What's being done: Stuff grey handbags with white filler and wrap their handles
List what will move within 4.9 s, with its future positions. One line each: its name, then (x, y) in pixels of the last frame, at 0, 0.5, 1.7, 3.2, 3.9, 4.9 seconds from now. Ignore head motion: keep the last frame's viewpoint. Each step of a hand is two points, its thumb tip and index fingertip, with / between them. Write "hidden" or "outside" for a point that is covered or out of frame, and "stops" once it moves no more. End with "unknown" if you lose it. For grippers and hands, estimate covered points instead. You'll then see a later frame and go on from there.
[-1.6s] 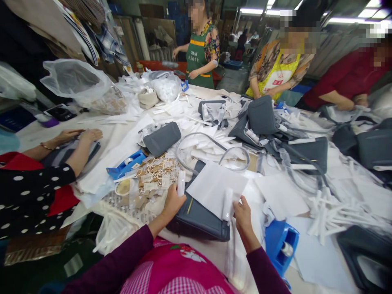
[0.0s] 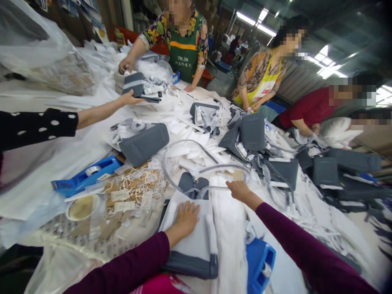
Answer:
plastic-wrapped grey bag handle: (225, 176) (220, 216) (223, 212) (180, 230) (176, 236) (188, 220)
left hand: (197, 218)/(199, 207) (212, 236)/(215, 226) (210, 206)/(224, 214) (183, 251)/(185, 249) (194, 252)/(190, 235) (205, 252)/(203, 231)

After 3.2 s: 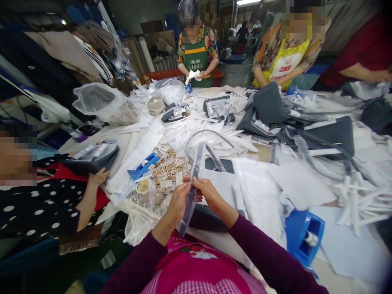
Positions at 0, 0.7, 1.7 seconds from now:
plastic-wrapped grey bag handle: (195, 180) (192, 182) (201, 174)
left hand: (193, 183)/(198, 188) (199, 182)/(199, 178) (205, 180)/(207, 174)
right hand: (192, 178)/(184, 181) (206, 178)/(205, 174) (206, 182)/(203, 184)

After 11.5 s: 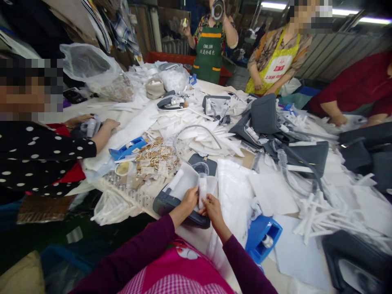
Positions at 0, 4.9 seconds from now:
right hand: (202, 198)/(202, 199) (141, 188)/(142, 183)

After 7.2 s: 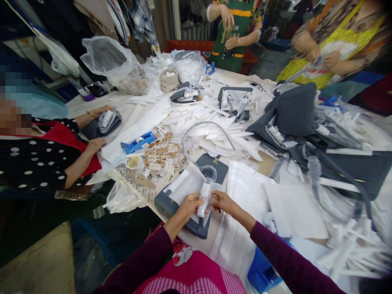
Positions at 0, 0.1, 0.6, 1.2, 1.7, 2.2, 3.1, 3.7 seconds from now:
right hand: (212, 205)/(210, 201) (216, 208)/(212, 200) (207, 197)/(204, 202) (206, 196)/(202, 195) (199, 194)/(199, 197) (203, 199)/(204, 204) (216, 195)/(210, 190) (280, 292)/(282, 293)

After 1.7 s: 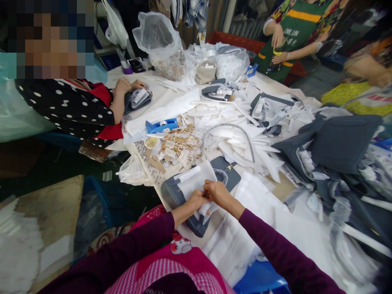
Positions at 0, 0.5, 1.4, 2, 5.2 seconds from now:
plastic-wrapped grey bag handle: (213, 191) (214, 191) (218, 190) (221, 193) (218, 180)
left hand: (213, 202)/(210, 202) (212, 196)/(210, 200) (215, 201)/(214, 202) (217, 203)/(216, 201) (217, 195)/(216, 189)
right hand: (208, 193)/(207, 196) (212, 199)/(210, 204) (227, 201)/(222, 194) outside unknown

